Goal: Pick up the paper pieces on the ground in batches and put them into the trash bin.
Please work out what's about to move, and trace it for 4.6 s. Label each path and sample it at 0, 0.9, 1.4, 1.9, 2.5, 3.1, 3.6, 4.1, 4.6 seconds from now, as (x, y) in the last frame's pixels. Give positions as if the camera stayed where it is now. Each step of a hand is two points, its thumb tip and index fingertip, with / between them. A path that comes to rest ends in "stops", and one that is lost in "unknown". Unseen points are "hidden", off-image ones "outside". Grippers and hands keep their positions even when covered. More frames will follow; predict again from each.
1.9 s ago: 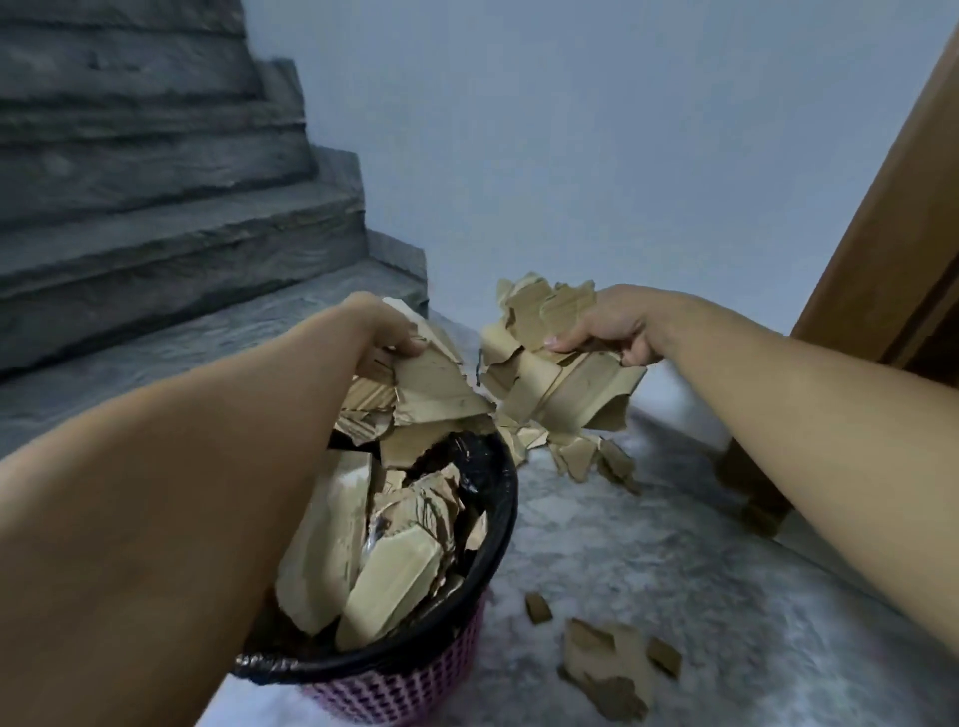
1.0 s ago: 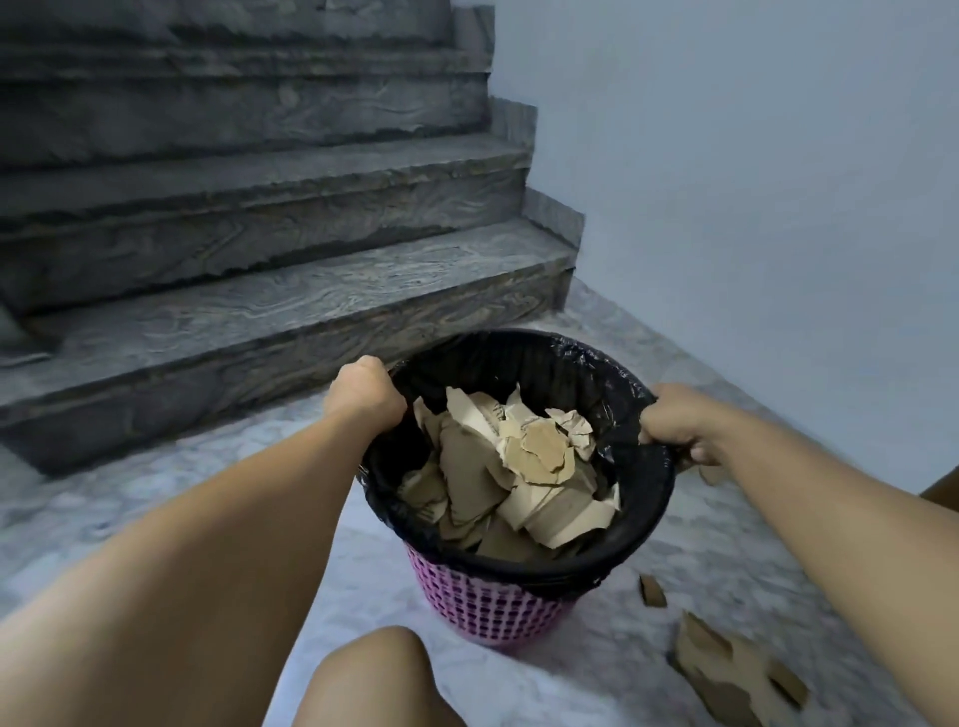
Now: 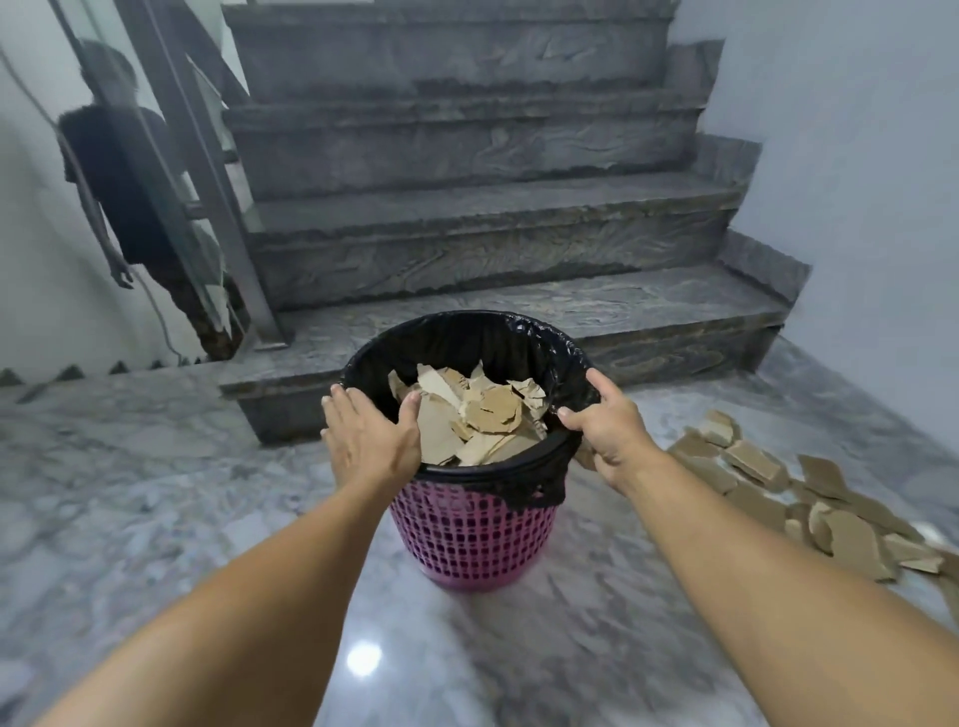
pink trash bin with black liner: (470, 450) (464, 418) (495, 474) stops
small stack of cardboard scraps: outside outside outside outside outside outside outside outside (931, 564)
left hand: (410, 388)/(345, 384) (403, 349)/(374, 357) (704, 441)/(674, 433) outside/(835, 687) outside (837, 606)/(830, 599) (808, 537)/(802, 537) (761, 493)/(692, 461) (802, 536)/(726, 486)
right hand: (557, 420)/(583, 372) (551, 356)/(578, 342) (788, 477)/(817, 501) outside outside outside outside outside (904, 571)/outside

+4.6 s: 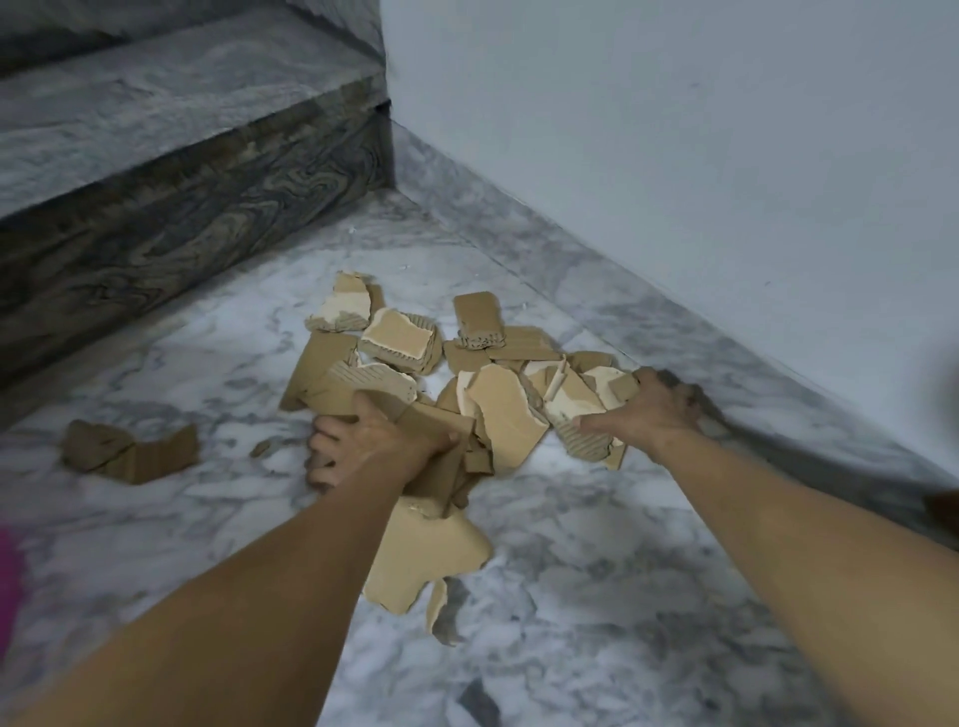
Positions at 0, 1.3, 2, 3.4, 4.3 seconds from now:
second bunch of torn cardboard pieces: (487, 420) (469, 428) (421, 434) outside outside
third bunch of torn cardboard pieces: hidden hidden (370, 637) (370, 637) (417, 443)
left hand: (460, 437)/(363, 403) (409, 434)/(363, 426) (279, 471)/(203, 440) unknown
right hand: (565, 426)/(627, 383) (528, 430)/(548, 388) (563, 430)/(589, 396) outside (490, 415)/(546, 345)

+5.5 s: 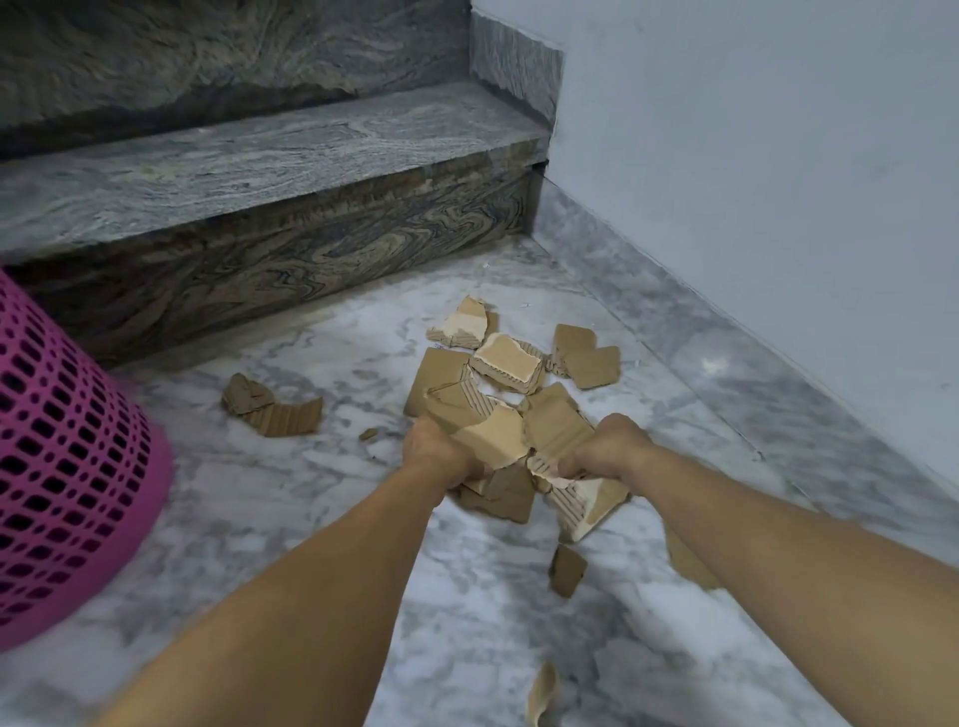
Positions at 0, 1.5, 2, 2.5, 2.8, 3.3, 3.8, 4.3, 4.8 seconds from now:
third bunch of torn cardboard pieces: (517, 442) (441, 390) (323, 291) outside outside outside hidden hidden hidden
fourth bunch of torn cardboard pieces: hidden hidden (480, 413) (480, 413) (480, 413) (480, 413) (480, 413) (480, 413) (499, 424)
left hand: (499, 476)/(460, 438) (394, 414)/(366, 385) (273, 319)/(251, 278) outside outside outside (529, 680)/(545, 504) (560, 671)/(565, 608) (493, 517)/(492, 501)
right hand: (550, 481)/(578, 465) (494, 423)/(508, 370) (409, 333)/(430, 297) outside outside (255, 230)/(307, 228) (667, 543)/(684, 498) (688, 572)/(703, 541) (596, 453)/(599, 470)

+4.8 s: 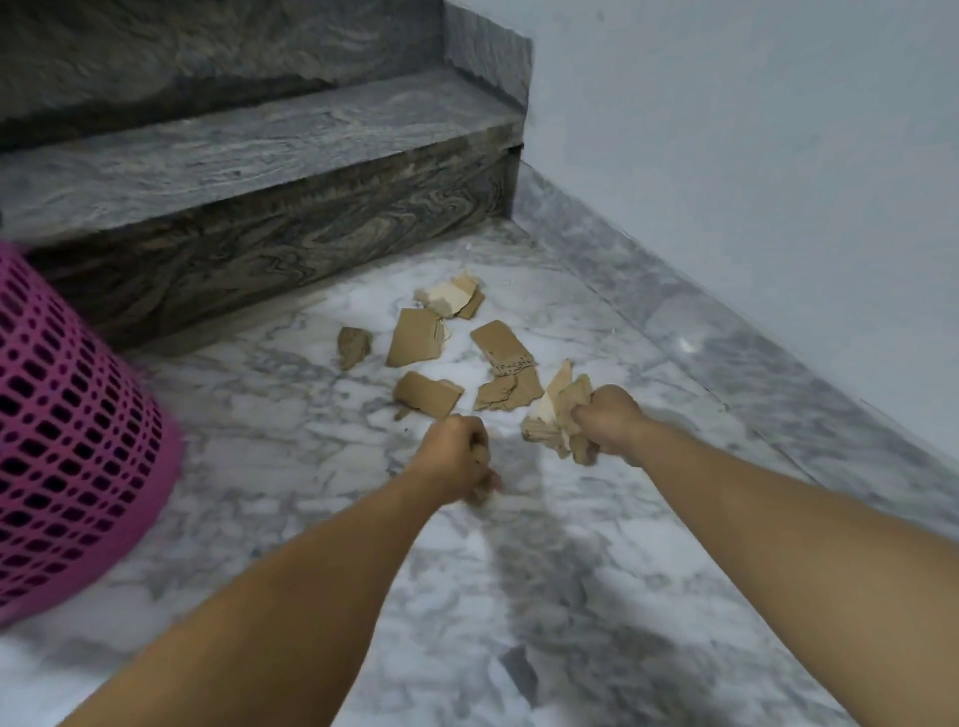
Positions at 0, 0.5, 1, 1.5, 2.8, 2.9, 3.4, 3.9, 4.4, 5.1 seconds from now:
fourth bunch of torn cardboard pieces: (487, 387) (458, 376) (457, 380) (442, 350) (441, 383) (442, 385) (437, 400) (424, 391) (237, 203) outside
left hand: (485, 468)/(484, 454) (446, 397)/(423, 356) (440, 414)/(416, 376) (390, 338)/(343, 331) (427, 377)/(407, 368) (426, 372)/(400, 356) (420, 382)/(403, 356) (392, 393)/(376, 383) (128, 197)/(118, 193) outside
right hand: (576, 409)/(580, 425) (468, 379)/(546, 352) (472, 386)/(500, 367) (511, 337)/(515, 332) (438, 395)/(446, 340) (437, 399)/(442, 340) (432, 410)/(435, 353) (435, 399)/(442, 351) (206, 190)/(240, 132) outside

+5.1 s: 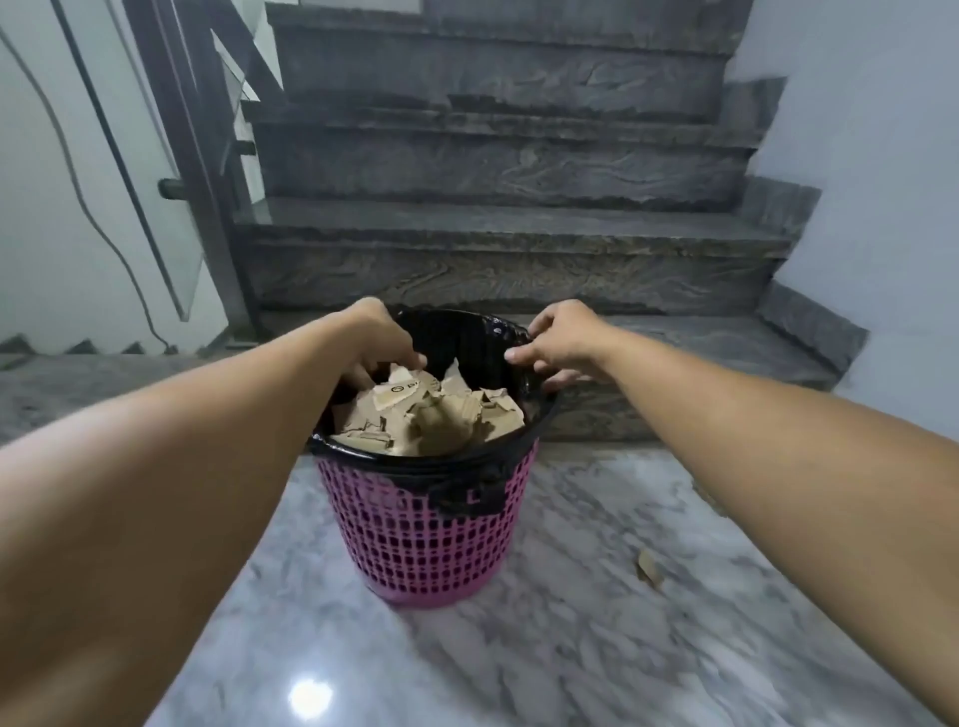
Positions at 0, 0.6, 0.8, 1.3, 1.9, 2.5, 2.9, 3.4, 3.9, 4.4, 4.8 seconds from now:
pale layered cardboard scrap: (734, 501) (734, 501) (734, 501) (725, 497) (695, 480) (578, 311) (456, 411) hidden hidden hidden hidden
small curled cardboard scrap: (649, 568) (649, 568) (649, 568) (656, 553) (648, 523) (496, 367) hidden hidden hidden hidden hidden
left hand: (430, 370)/(398, 359) (694, 503)/(668, 476) (684, 562)/(658, 524) (665, 572)/(665, 549) (646, 502)/(660, 502) (496, 365)/(493, 329) (411, 473)/(410, 381) (410, 493)/(409, 403) (396, 482)/(414, 400) (406, 471)/(426, 401) (402, 456)/(417, 389)
right hand: (499, 358)/(520, 343) (755, 494)/(774, 498) (760, 524)/(774, 527) (718, 499)/(761, 507) (698, 481)/(703, 472) (578, 319)/(593, 306) (459, 437)/(463, 367) (474, 465)/(456, 407) (480, 450)/(468, 393) (451, 449)/(474, 422) (476, 437)/(473, 439)

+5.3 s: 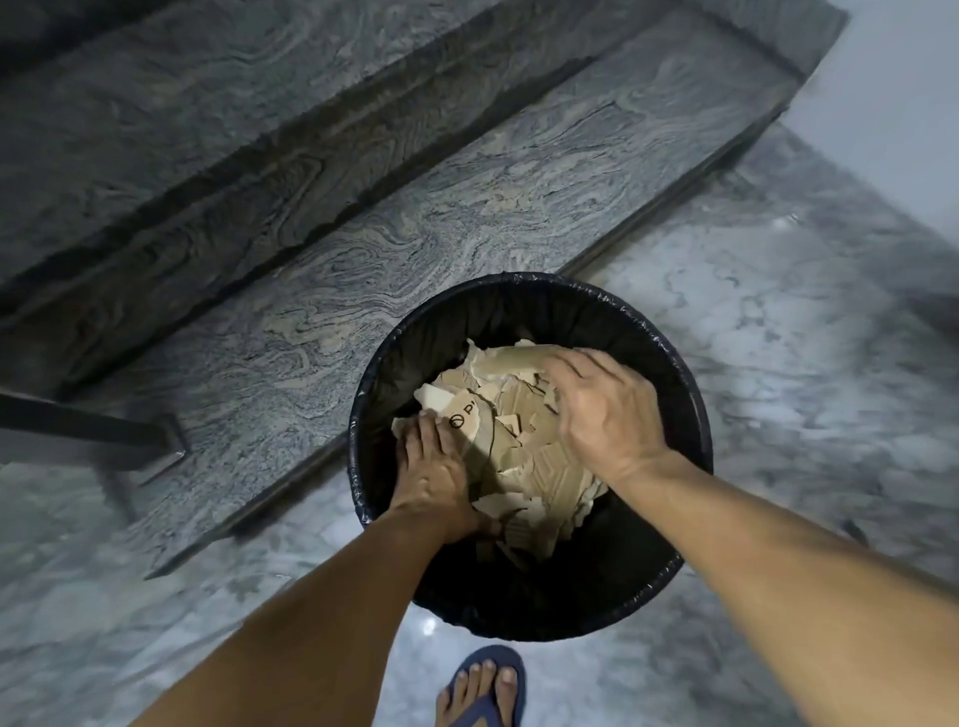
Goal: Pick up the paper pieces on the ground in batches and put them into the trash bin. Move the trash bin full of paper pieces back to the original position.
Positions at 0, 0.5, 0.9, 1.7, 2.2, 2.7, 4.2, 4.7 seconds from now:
pink trash bin with black liner: (529, 457) (529, 457) (523, 457) outside hidden hidden hidden hidden
left hand: (506, 522)/(432, 407) (512, 520)/(446, 405) (409, 411)/(362, 366) outside/(870, 458) unknown
right hand: (575, 387)/(551, 365) (550, 427)/(543, 393) (674, 485)/(703, 443) outside unknown

